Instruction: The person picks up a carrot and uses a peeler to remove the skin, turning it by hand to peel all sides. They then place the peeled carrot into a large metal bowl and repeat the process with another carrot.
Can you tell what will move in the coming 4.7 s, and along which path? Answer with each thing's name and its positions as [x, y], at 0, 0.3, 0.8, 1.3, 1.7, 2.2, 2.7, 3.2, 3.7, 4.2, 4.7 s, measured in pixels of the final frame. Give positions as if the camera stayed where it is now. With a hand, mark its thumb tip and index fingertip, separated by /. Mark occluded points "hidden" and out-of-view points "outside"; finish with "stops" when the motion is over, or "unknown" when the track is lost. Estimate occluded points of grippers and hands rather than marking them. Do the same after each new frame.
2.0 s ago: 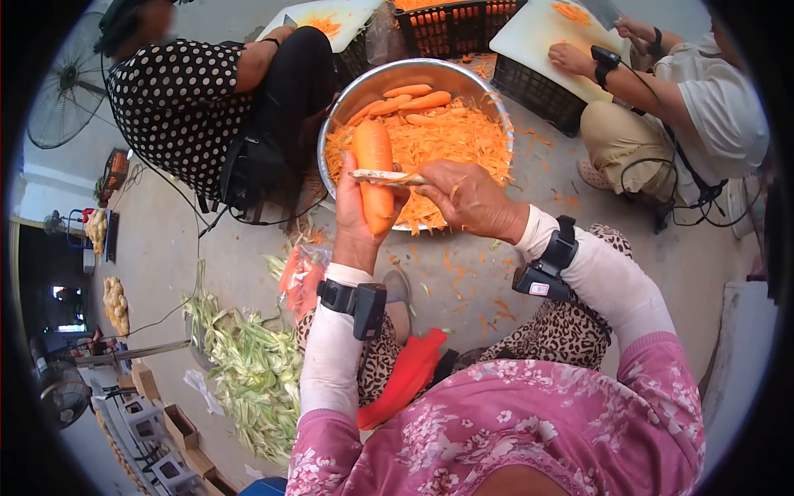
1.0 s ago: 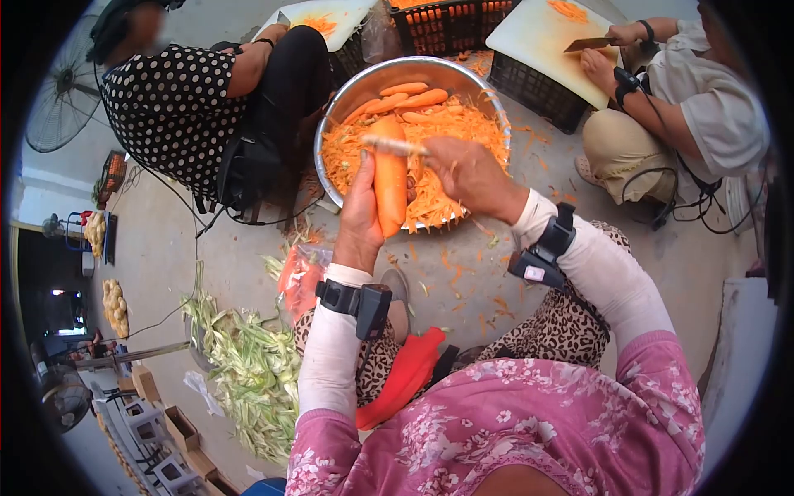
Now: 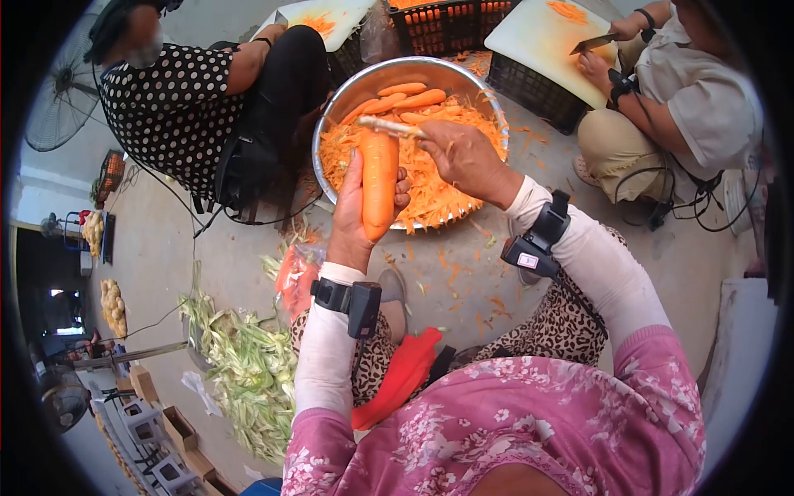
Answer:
large orange carrot: [378, 181] [382, 173] [375, 171] [377, 172] [373, 173] [379, 170] [373, 174] [375, 172] [374, 175] [379, 172] [397, 174]
metal vegetable peeler: [396, 128] [435, 122] [386, 164] [420, 118] [395, 146] [424, 115] [391, 157] [407, 128] [396, 127] [417, 119] [439, 118]
left hand: [350, 150]/[393, 155] [351, 150]/[395, 150] [345, 150]/[383, 148] [342, 149]/[389, 150] [341, 147]/[382, 147] [350, 147]/[388, 148] [343, 150]/[382, 151] [342, 147]/[387, 145] [348, 143]/[393, 143] [349, 147]/[391, 151] [363, 146]/[409, 156]
right hand: [426, 145]/[423, 137] [454, 138]/[461, 137] [420, 177]/[417, 162] [438, 136]/[442, 134] [420, 172]/[420, 161] [444, 135]/[450, 134] [421, 171]/[424, 163] [430, 146]/[435, 145] [422, 147]/[428, 141] [440, 138]/[444, 134] [455, 129]/[457, 123]

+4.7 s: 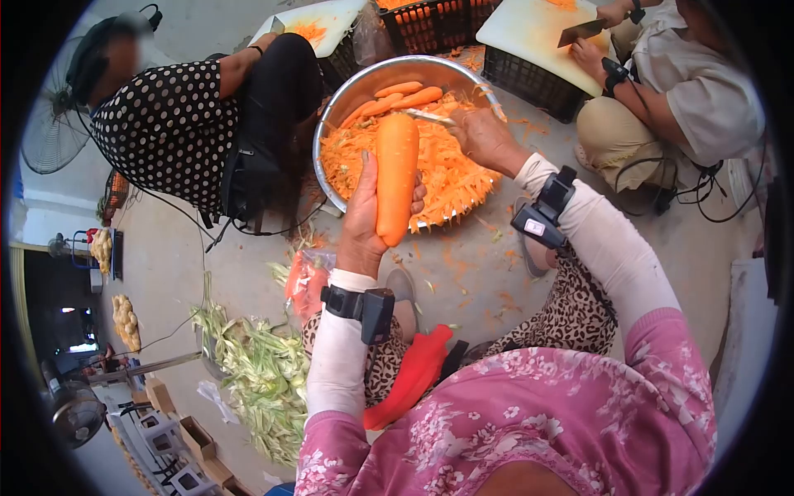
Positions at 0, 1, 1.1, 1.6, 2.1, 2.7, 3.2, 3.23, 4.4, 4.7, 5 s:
large orange carrot: [396, 177] [376, 170] [377, 172] [399, 177] [379, 175] [380, 176] [387, 179] [387, 178] [380, 175] [391, 179] [382, 175]
metal vegetable peeler: [434, 118] [426, 109] [417, 110] [436, 120] [386, 173] [406, 128] [427, 116] [430, 113] [387, 182] [431, 112] [410, 113]
left hand: [360, 151]/[406, 158] [341, 151]/[384, 148] [345, 152]/[387, 149] [363, 153]/[409, 163] [342, 152]/[390, 152] [346, 154]/[391, 151] [351, 152]/[398, 157] [350, 152]/[397, 156] [346, 156]/[390, 156] [360, 154]/[409, 151] [348, 152]/[393, 149]
right hand: [451, 128]/[453, 121] [440, 129]/[445, 129] [437, 129]/[439, 126] [452, 127]/[453, 121] [423, 184]/[415, 171] [437, 145]/[438, 139] [445, 123]/[452, 120] [447, 123]/[454, 120] [419, 190]/[415, 178] [449, 121]/[455, 119] [434, 133]/[435, 127]

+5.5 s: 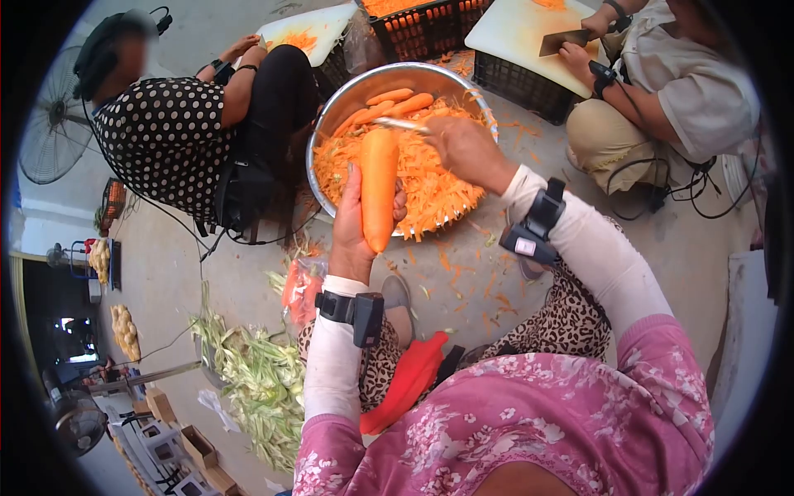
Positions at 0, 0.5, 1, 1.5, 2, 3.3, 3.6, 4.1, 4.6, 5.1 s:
large orange carrot: [378, 187] [373, 187] [380, 183] [394, 184] [385, 187] [368, 184] [363, 188] [373, 185] [365, 189] [365, 191]
metal vegetable peeler: [407, 125] [378, 172] [409, 124] [416, 119] [421, 114] [405, 125] [374, 172] [410, 126] [381, 143] [406, 128]
left hand: [347, 165]/[388, 165] [341, 165]/[383, 163] [364, 166]/[387, 161] [414, 183]/[388, 147] [372, 167]/[392, 166] [333, 162]/[380, 159] [326, 164]/[370, 156] [338, 161]/[383, 159] [332, 163]/[371, 157] [328, 166]/[379, 164]
right hand: [430, 140]/[433, 135] [410, 181]/[408, 173] [418, 140]/[417, 139] [414, 143]/[414, 144] [425, 129]/[429, 120] [424, 145]/[433, 144] [405, 184]/[415, 176] [432, 144]/[440, 142] [408, 158]/[416, 153] [426, 139]/[437, 140]

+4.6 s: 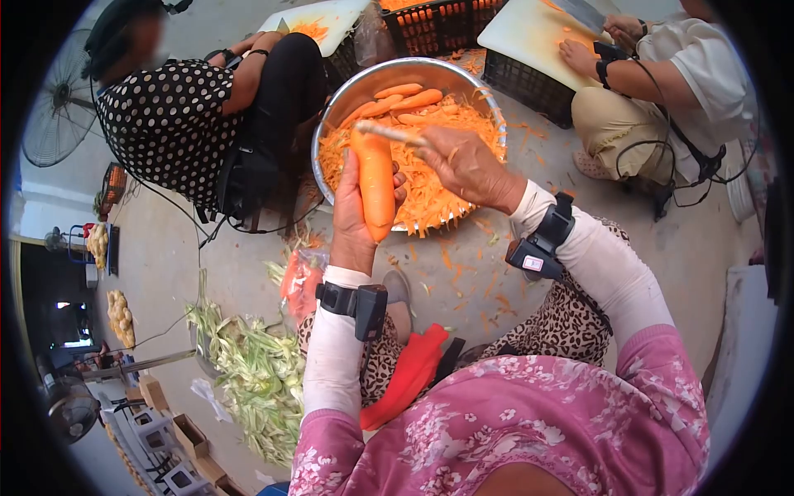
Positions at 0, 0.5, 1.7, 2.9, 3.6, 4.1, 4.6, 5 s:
large orange carrot: [375, 180] [376, 182] [378, 185] [379, 182] [384, 185] [380, 179] [391, 191] [390, 187]
metal vegetable peeler: [395, 134] [419, 121] [399, 125] [402, 127] [402, 131] [417, 108] [431, 125] [398, 140]
left hand: [343, 152]/[383, 149] [338, 155]/[391, 155] [344, 157]/[392, 155] [343, 155]/[388, 149] [349, 153]/[393, 150] [346, 151]/[390, 148] [352, 161]/[411, 161] [369, 158]/[393, 153]
right hand: [421, 150]/[429, 146] [439, 133]/[450, 135] [432, 147]/[435, 143] [430, 144]/[434, 141] [432, 147]/[433, 140] [440, 130]/[445, 128] [455, 139]/[460, 134] [431, 156]/[433, 148]

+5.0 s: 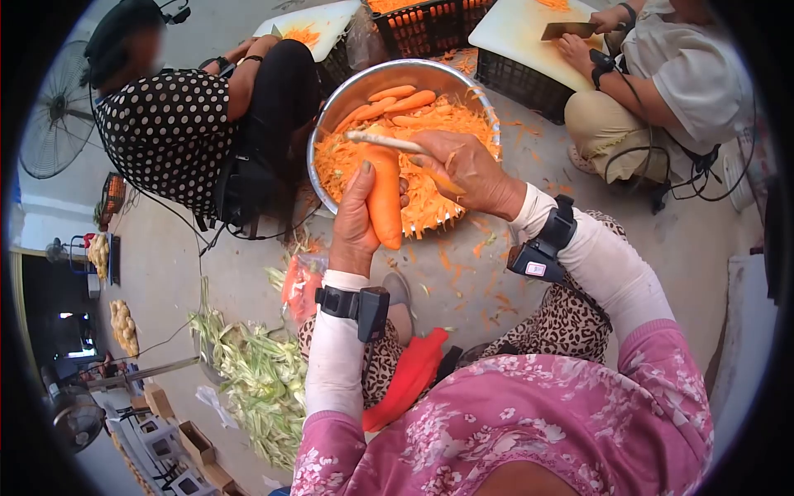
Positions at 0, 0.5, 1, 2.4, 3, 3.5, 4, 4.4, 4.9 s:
metal vegetable peeler: [388, 143] [403, 120] [412, 125] [409, 122] [393, 126] [381, 148] [398, 123] [409, 130] [382, 142]
left hand: [360, 162]/[385, 156] [340, 159]/[381, 153] [350, 161]/[392, 156] [338, 162]/[383, 155] stops
right hand: [421, 157]/[423, 149] [424, 141]/[430, 135] [433, 141]/[441, 140] [427, 137]/[436, 133] [422, 152]/[426, 144] [410, 167]/[415, 156] [421, 147]/[430, 141] [429, 149]/[436, 145] [414, 164]/[415, 157]

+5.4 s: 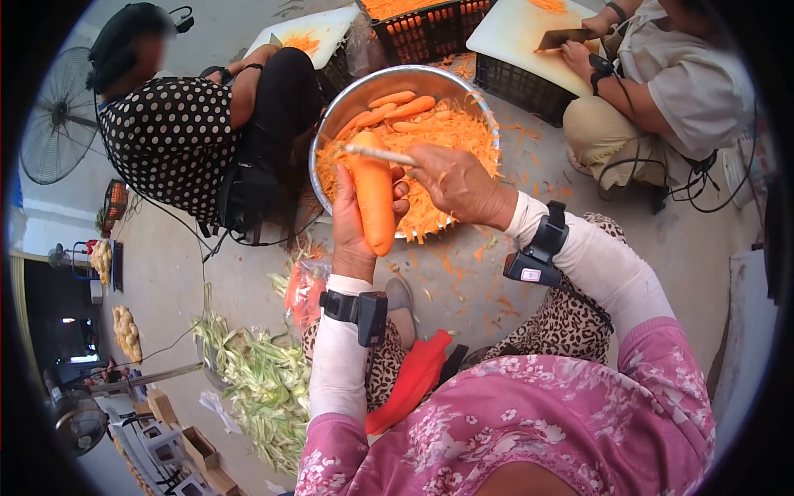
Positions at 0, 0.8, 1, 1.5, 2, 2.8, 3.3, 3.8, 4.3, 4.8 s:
metal vegetable peeler: [385, 155] [400, 136] [400, 134] [388, 149] [382, 157] [384, 147] [386, 152] [405, 118] [419, 115] [418, 129]
left hand: [338, 163]/[386, 153] [359, 170]/[390, 161] [370, 175]/[391, 161] [361, 184]/[386, 169] [352, 170]/[375, 158] [378, 180]/[383, 164] [355, 172]/[380, 163] [366, 176]/[382, 164] [370, 181]/[385, 162] [364, 197]/[395, 162]
right hand: [414, 174]/[419, 167] [420, 159]/[408, 160] [414, 162]/[405, 163] [415, 171]/[421, 163] [414, 175]/[420, 167] [420, 163]/[422, 157] [423, 167]/[425, 161] [431, 143]/[435, 136] [446, 140]/[447, 134] [440, 141]/[445, 136]

